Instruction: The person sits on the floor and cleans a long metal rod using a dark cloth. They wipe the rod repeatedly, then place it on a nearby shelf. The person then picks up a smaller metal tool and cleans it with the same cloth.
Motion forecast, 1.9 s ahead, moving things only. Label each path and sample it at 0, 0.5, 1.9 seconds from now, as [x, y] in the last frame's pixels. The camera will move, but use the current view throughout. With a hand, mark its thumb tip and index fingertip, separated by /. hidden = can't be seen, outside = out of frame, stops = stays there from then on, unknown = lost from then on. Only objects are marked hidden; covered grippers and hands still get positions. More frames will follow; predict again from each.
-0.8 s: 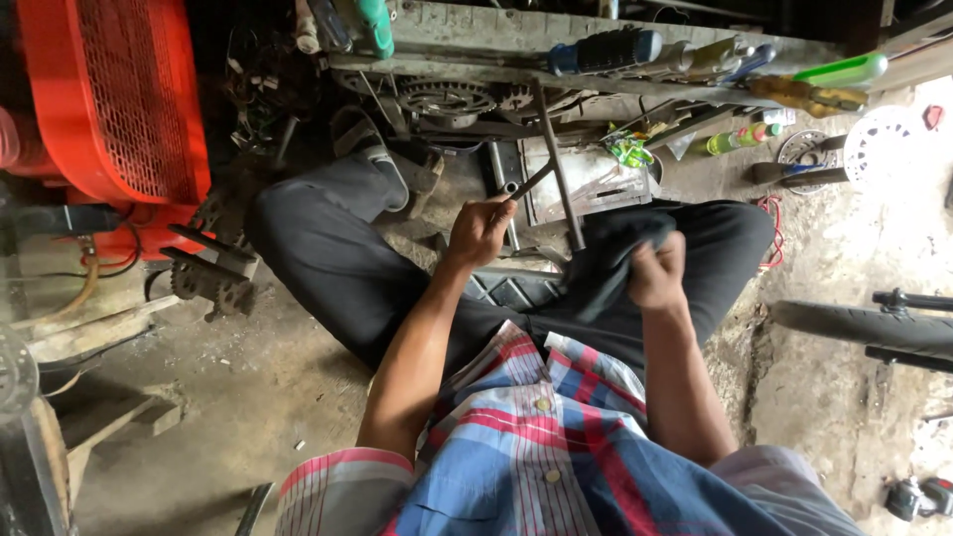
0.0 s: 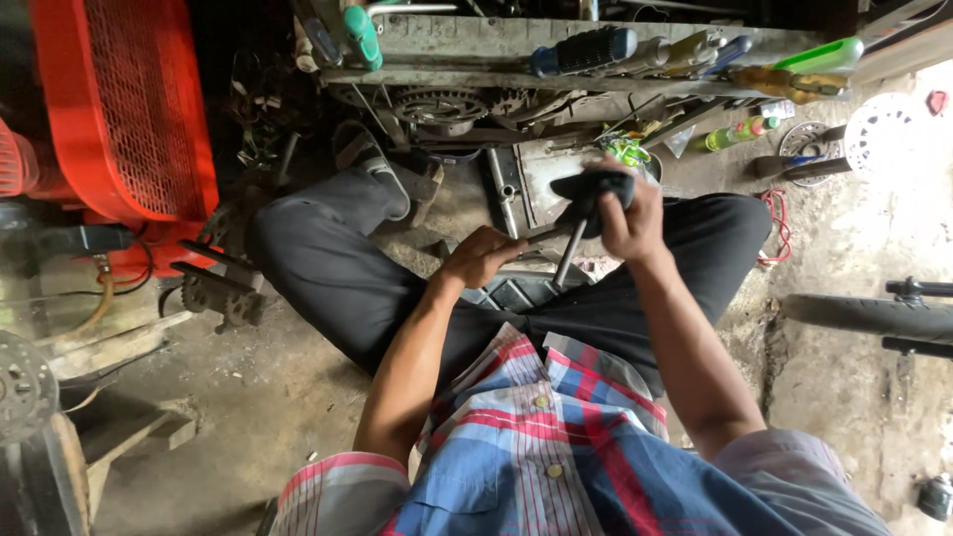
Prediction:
T-shaped metal rod wrench: [551, 234] [561, 229] [568, 216]
dark cloth: [593, 195] [661, 204] [621, 257]
left hand: [523, 243]/[488, 265] [524, 242]/[491, 263] [533, 217]/[524, 219]
right hand: [603, 191]/[588, 174] [699, 218]/[675, 181] [615, 198]/[599, 241]

